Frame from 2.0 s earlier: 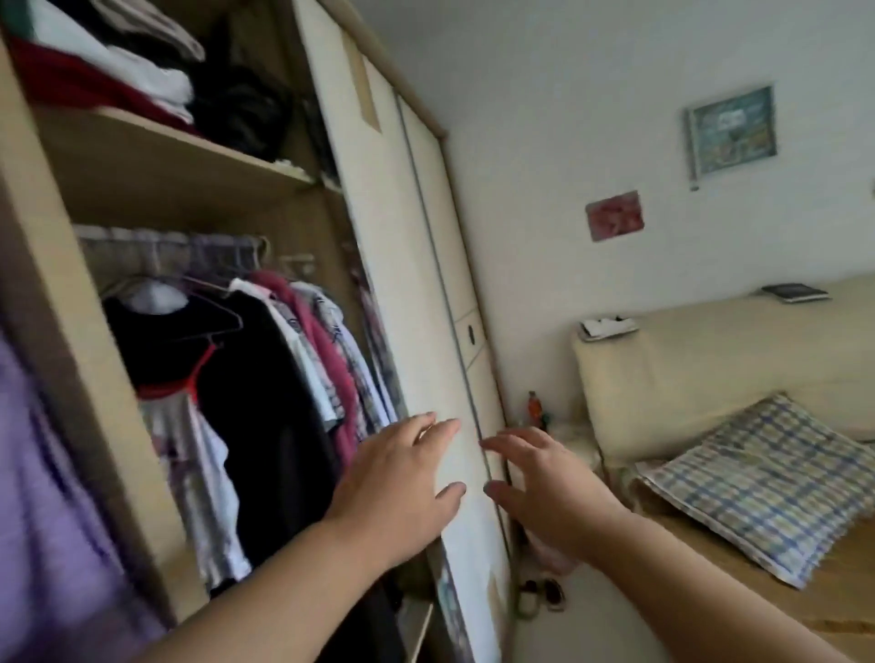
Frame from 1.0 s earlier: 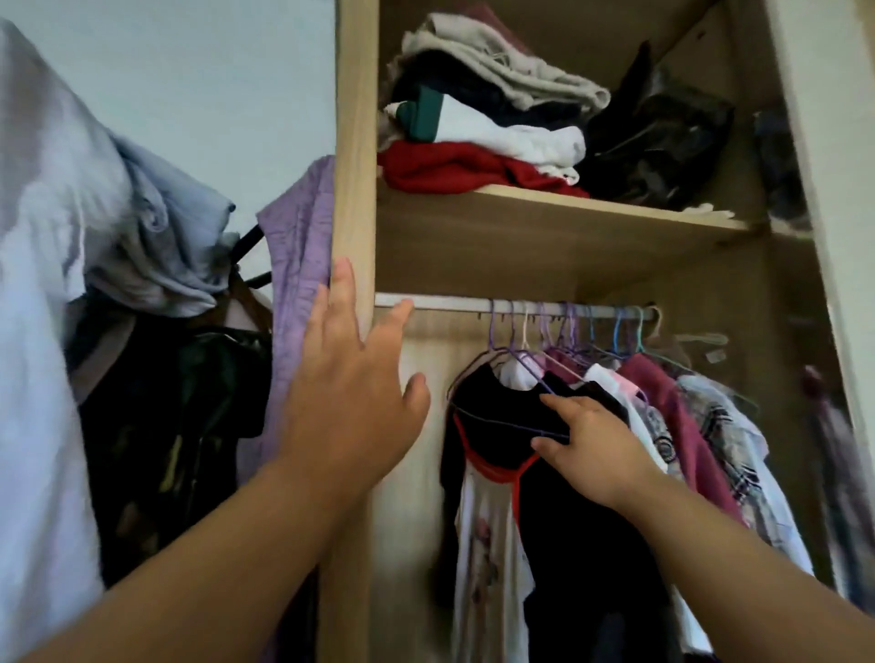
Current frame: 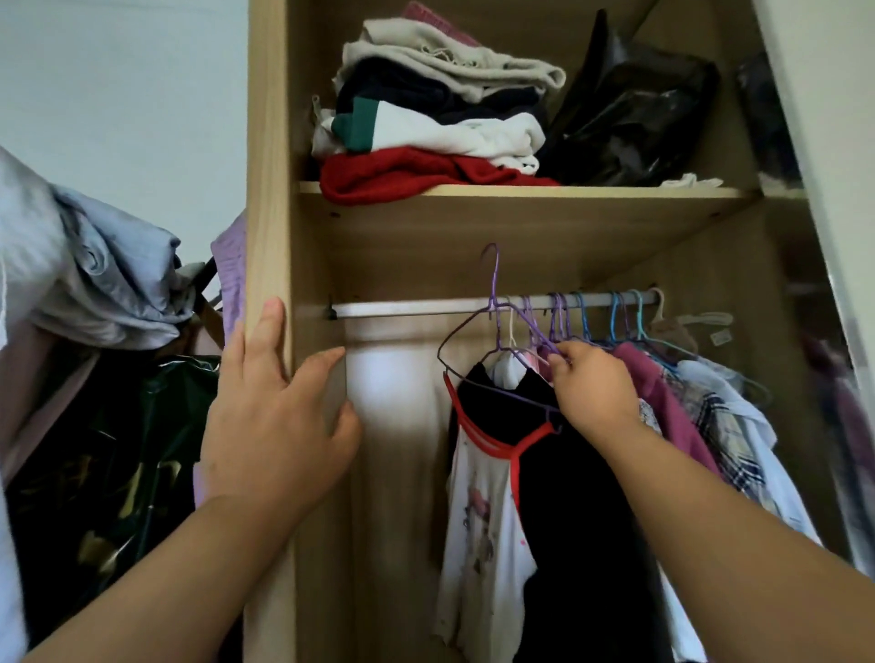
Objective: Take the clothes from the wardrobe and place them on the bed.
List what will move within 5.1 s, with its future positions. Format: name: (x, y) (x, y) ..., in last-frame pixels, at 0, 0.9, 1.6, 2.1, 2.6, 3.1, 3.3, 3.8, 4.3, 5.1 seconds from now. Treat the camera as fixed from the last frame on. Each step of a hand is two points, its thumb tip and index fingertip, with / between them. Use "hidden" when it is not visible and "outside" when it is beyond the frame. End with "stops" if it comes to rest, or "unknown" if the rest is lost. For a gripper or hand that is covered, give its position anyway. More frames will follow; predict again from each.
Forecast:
white camisole with red trim on purple hanger: (488, 513) outside hidden hidden hidden hidden hidden hidden hidden hidden
black top on purple hanger: (574, 547) (574, 547) (574, 547) (574, 547) (574, 547) (574, 547) (574, 547) (574, 547) (574, 547) (525, 520)
left hand: (340, 409)/(328, 359) outside unknown

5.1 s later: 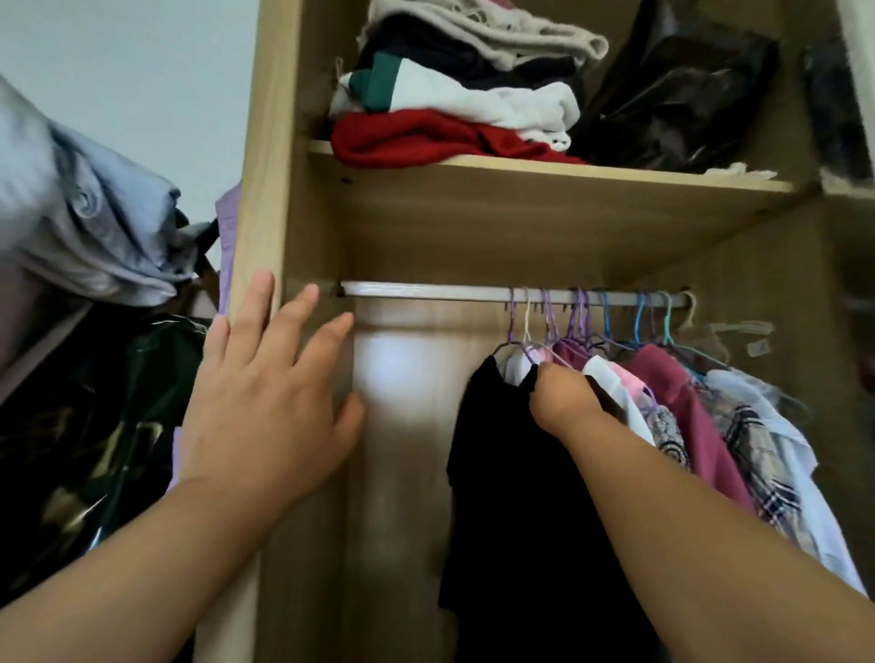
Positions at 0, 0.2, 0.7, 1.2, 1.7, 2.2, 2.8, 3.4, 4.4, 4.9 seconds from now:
black top on purple hanger: (526, 526) (523, 514) (519, 484) (533, 490) outside hidden hidden hidden hidden hidden
left hand: (351, 404)/(333, 326) (347, 406)/(332, 336) (344, 401)/(333, 352) (342, 415)/(335, 372) (565, 541)/(542, 480) outside unknown
right hand: (541, 387)/(543, 374) (540, 382)/(537, 374) (557, 340)/(550, 340) (582, 344)/(573, 346) outside unknown

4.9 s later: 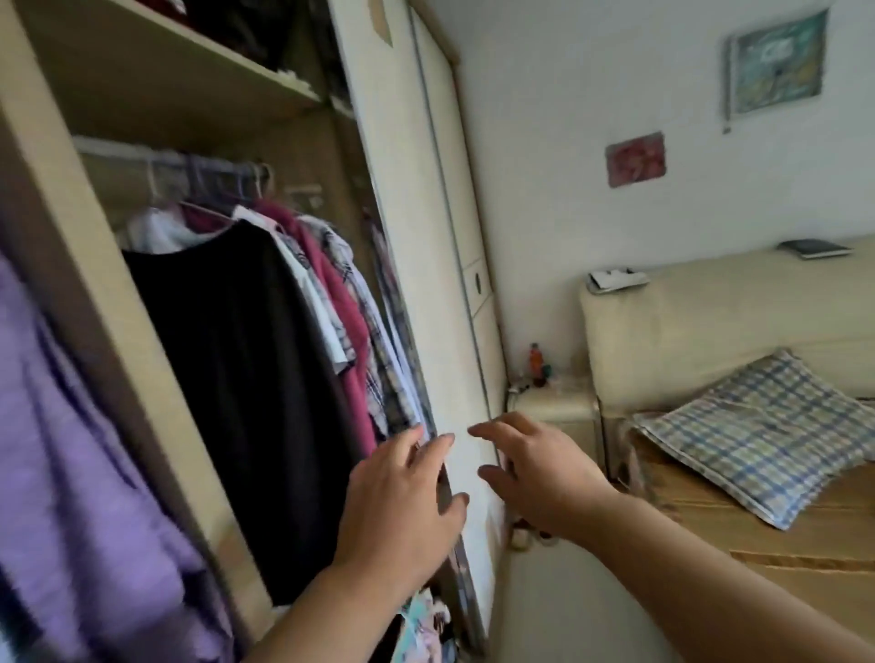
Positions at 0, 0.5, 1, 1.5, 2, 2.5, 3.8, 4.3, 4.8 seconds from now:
black skirt on white hanger: (246, 396) (246, 396) (246, 396) (269, 279) (276, 262) (359, 290) outside outside outside
left hand: (468, 484)/(452, 417) (249, 319)/(236, 263) (125, 217)/(116, 167) (144, 208)/(98, 168) (143, 203)/(93, 172) (270, 274)/(246, 234) (700, 525)/(697, 529) outside outside
right hand: (472, 461)/(459, 419) (302, 307)/(290, 271) (243, 242)/(233, 210) (215, 221)/(201, 217) (238, 193)/(210, 169) (349, 239)/(339, 232) outside unknown

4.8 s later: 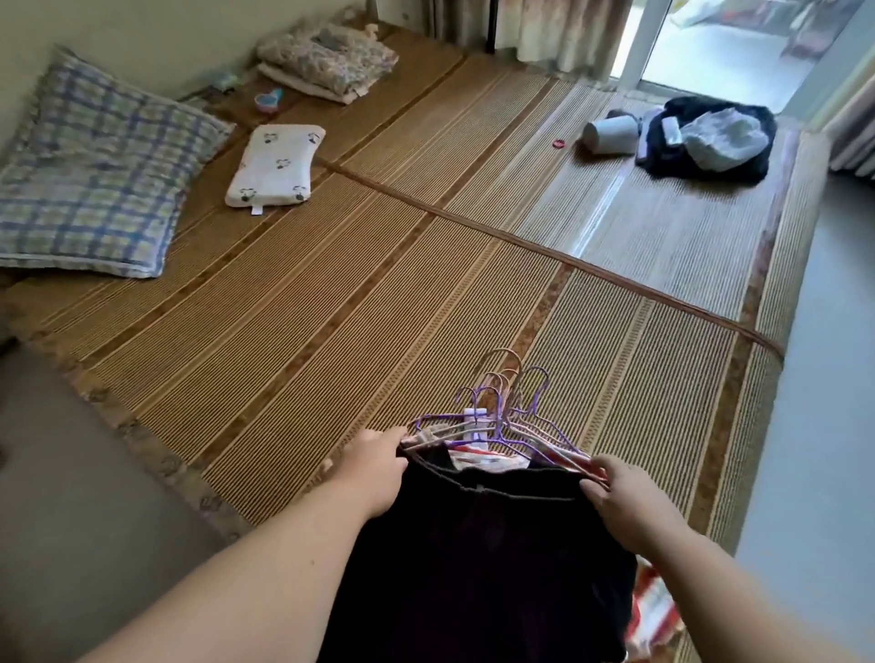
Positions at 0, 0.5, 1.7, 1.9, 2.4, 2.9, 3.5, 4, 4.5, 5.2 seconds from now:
black skirt on white hanger: (485, 574) (524, 457) stops
left hand: (403, 451)/(405, 428) (206, 437)/(183, 359) unknown
right hand: (580, 479)/(586, 465) (283, 432)/(270, 369) unknown

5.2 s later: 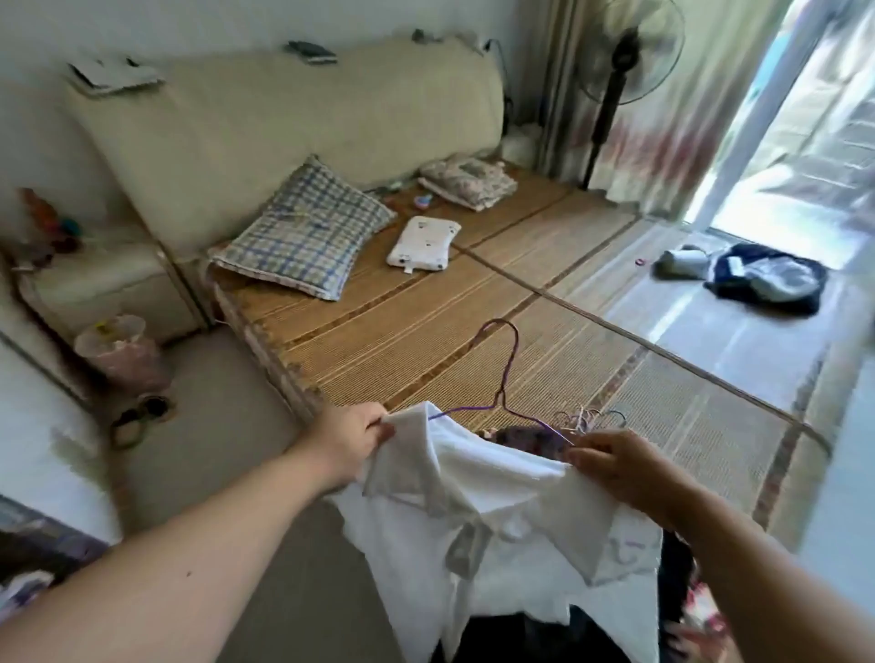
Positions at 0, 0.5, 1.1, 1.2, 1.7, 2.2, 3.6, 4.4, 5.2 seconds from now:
white collared shirt on purple hanger: (492, 540) (582, 501) (550, 459) stops
left hand: (391, 423)/(387, 431) (531, 426)/(530, 437) (493, 433)/(484, 407) (466, 411)/(456, 382) (6, 356)/outside unknown
right hand: (565, 461)/(574, 478) (656, 471)/(653, 478) (552, 444)/(544, 424) (505, 415)/(491, 394) (24, 353)/outside unknown

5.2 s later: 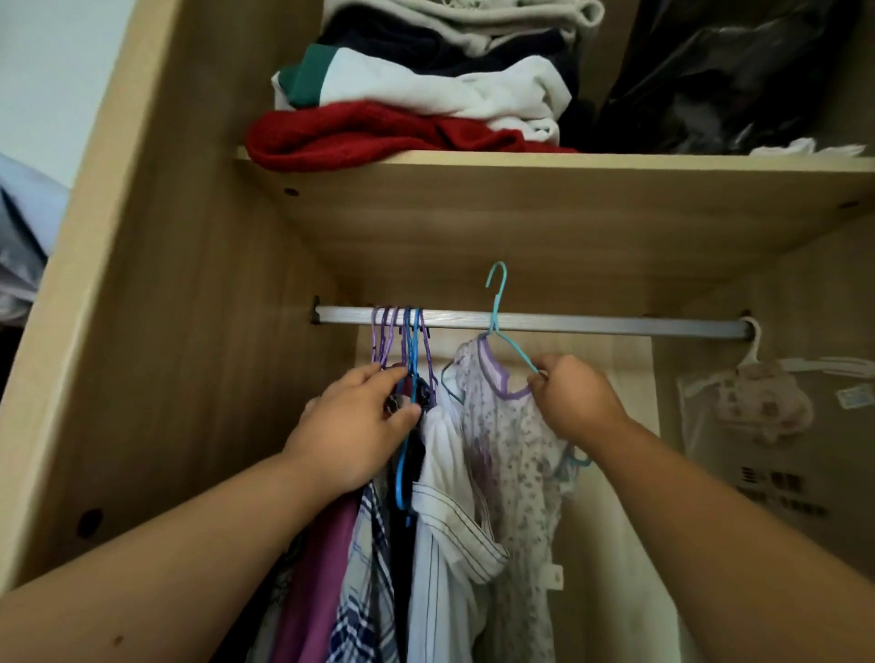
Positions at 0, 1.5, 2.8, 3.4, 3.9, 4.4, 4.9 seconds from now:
bunch of pink, plaid and white clothes on hangers: (369, 561) hidden hidden (400, 611) stops

